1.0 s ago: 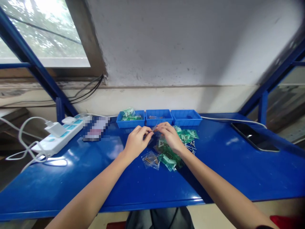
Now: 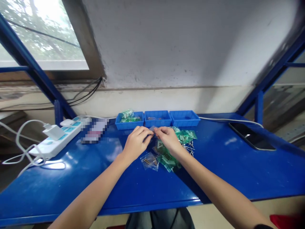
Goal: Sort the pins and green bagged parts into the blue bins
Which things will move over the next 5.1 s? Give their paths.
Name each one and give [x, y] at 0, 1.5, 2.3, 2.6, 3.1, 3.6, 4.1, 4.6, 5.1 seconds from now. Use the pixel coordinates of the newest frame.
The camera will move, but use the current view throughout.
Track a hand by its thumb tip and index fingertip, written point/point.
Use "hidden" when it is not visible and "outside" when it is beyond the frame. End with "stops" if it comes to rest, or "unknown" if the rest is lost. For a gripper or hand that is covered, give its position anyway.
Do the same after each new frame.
clear bag of pins: [153, 131] [147, 131] [152, 131] [151, 129] [152, 131] [152, 131] [215, 92] hidden hidden
left hand: [151, 135]/[154, 135] [143, 125]/[150, 136] [147, 128]/[152, 135] [148, 130]/[149, 134] [149, 129]/[152, 138] [151, 136]/[153, 136] [162, 147]/[157, 141] [158, 147]/[157, 146] [152, 132]/[156, 142]
right hand: [154, 128]/[155, 136] [155, 133]/[151, 134] [156, 130]/[155, 132] [157, 134]/[151, 133] [156, 132]/[154, 134] [154, 128]/[154, 137] [210, 99]/[210, 98] [161, 144]/[159, 139] [164, 127]/[161, 127]

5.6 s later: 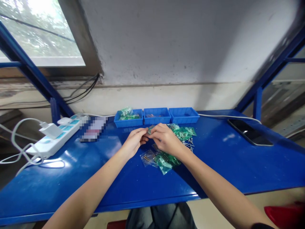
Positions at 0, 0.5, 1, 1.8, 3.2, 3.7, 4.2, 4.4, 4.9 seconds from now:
bag of green parts: [150, 130] [156, 126] [151, 126] [160, 111] stops
left hand: [148, 130]/[149, 132] [155, 134]/[155, 136] [147, 129]/[147, 129] [159, 140]/[157, 137] [155, 132]/[157, 135] [157, 136]/[160, 135] [154, 134]/[156, 134] [157, 136]/[159, 137] [152, 128]/[153, 130]
right hand: [153, 136]/[148, 139] [158, 124]/[157, 132] [153, 130]/[151, 131] [169, 123]/[163, 119] [160, 128]/[158, 133] [161, 130]/[161, 130] [160, 132]/[158, 131] [161, 128]/[158, 132] [162, 135]/[156, 130]

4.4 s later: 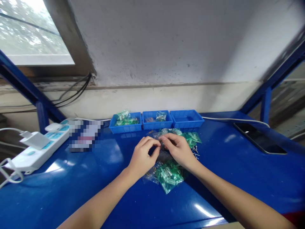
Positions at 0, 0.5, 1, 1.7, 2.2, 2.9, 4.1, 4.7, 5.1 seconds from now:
bag of green parts: [161, 116] [161, 116] [161, 116] [161, 116] [160, 118] [127, 121] hidden hidden hidden
clear bag of pins: [160, 142] [155, 138] [194, 112] hidden hidden hidden hidden hidden hidden
left hand: [158, 147]/[160, 147] [152, 137]/[153, 139] [152, 141]/[154, 140] [152, 146]/[152, 140] [152, 146]/[152, 142] [149, 144]/[149, 142] [148, 143]/[148, 141] [150, 140]/[151, 138] [151, 138]/[149, 139]
right hand: [163, 137]/[158, 142] [164, 145]/[157, 139] [197, 116]/[196, 115] [165, 113]/[163, 112] [159, 121]/[163, 120] [138, 120]/[140, 112] [156, 135]/[157, 131] [158, 136]/[157, 136] [158, 141]/[151, 141]

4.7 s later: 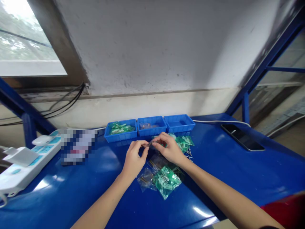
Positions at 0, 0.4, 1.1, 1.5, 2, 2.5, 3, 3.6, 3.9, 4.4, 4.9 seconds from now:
clear bag of pins: [150, 146] [149, 145] [226, 100] hidden hidden hidden hidden hidden hidden hidden hidden
clear bag of pins: hidden hidden hidden [152, 157] [151, 143] [150, 143] [180, 121] hidden hidden hidden hidden
clear bag of pins: hidden hidden hidden hidden hidden hidden hidden [151, 156] [148, 146] [145, 146] [158, 144]
left hand: [147, 147]/[148, 145] [148, 145]/[146, 146] [158, 161]/[154, 154] [149, 155]/[149, 156] [146, 149]/[150, 151] [147, 147]/[147, 147] [159, 160]/[155, 155] [147, 158]/[150, 148] [143, 148]/[147, 151] [141, 140]/[144, 146] [156, 156]/[154, 152]
right hand: [155, 143]/[154, 143] [155, 148]/[149, 149] [213, 110]/[215, 107] [156, 142]/[155, 141] [157, 143]/[155, 144] [155, 146]/[151, 145] [188, 116]/[187, 118] [158, 136]/[158, 138] [152, 140]/[151, 146] [152, 150]/[145, 151] [157, 135]/[159, 140]

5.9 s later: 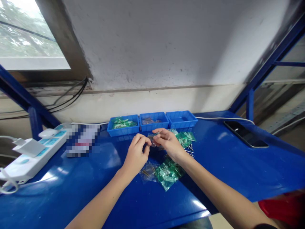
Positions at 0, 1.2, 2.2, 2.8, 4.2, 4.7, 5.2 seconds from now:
clear bag of pins: [152, 139] [186, 113] hidden hidden hidden hidden hidden
clear bag of pins: [148, 170] [148, 170] [149, 134] [150, 139] hidden hidden hidden
clear bag of pins: [149, 174] [149, 174] [149, 174] [149, 174] [150, 162] [147, 95] [141, 87]
left hand: [146, 145]/[151, 146] [152, 168]/[153, 148] [151, 146]/[150, 147] [145, 145]/[148, 141] [148, 162]/[147, 161] [141, 105]/[147, 106] [140, 98]/[142, 103]
right hand: [154, 137]/[154, 133] [193, 108]/[193, 110] [155, 135]/[155, 135] [152, 135]/[151, 143] [168, 120]/[169, 116] [151, 99]/[151, 108] [154, 97]/[145, 96]

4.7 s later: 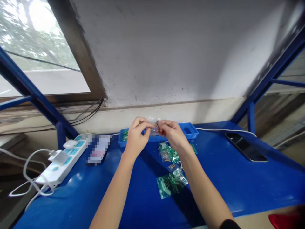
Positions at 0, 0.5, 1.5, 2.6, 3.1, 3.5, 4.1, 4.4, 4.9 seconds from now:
clear bag of pins: [154, 126] [150, 117] [174, 108] hidden hidden hidden hidden hidden hidden
clear bag of pins: hidden hidden hidden [157, 149] [161, 152] [162, 155] [159, 155] [159, 154] [158, 151]
left hand: [148, 129]/[153, 129] [148, 123]/[149, 126] [162, 156]/[159, 155] [156, 153]/[159, 156] [157, 153]/[159, 152] [161, 159]/[163, 155] [153, 150]/[156, 153] [157, 158]/[159, 158] [155, 151]/[156, 154]
right hand: [156, 124]/[157, 131] [159, 123]/[152, 122] [177, 113]/[175, 113] [164, 152]/[159, 144] [161, 152]/[159, 154] [164, 149]/[162, 153] [165, 155]/[159, 156] [161, 151]/[161, 160] [162, 156]/[155, 154]

